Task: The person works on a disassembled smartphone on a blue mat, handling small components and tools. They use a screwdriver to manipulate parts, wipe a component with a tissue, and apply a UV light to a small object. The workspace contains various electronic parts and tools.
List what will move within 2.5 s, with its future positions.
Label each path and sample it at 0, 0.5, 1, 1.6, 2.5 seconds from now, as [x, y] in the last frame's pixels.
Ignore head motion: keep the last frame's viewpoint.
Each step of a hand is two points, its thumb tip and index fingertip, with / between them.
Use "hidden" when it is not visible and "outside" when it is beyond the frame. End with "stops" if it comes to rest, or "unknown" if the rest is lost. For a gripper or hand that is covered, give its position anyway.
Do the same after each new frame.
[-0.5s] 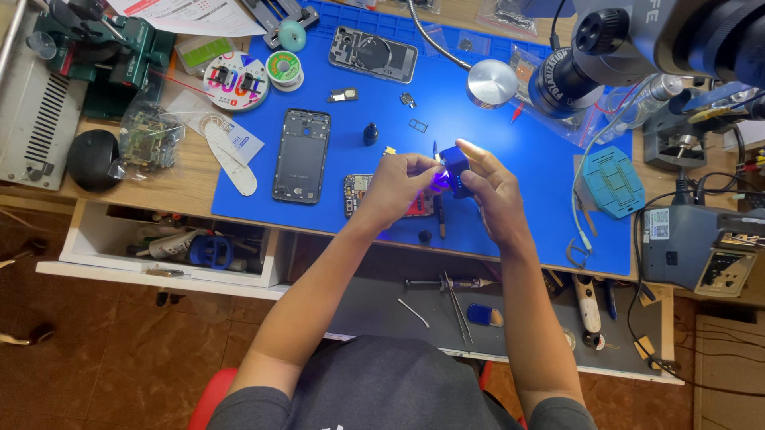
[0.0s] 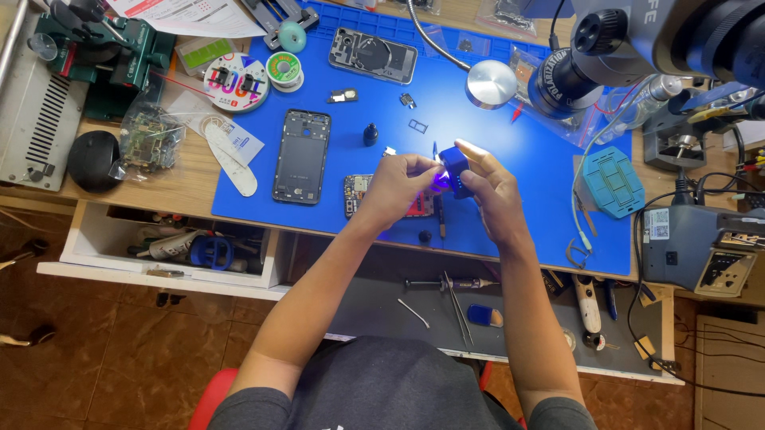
blue and yellow UV lamp: [457, 171] [455, 169] [455, 169] [488, 153] [498, 157]
right hand: [461, 173]/[458, 142] [461, 171]/[458, 141] [460, 170]/[457, 138] [473, 162]/[497, 130] [434, 174]/[432, 168]

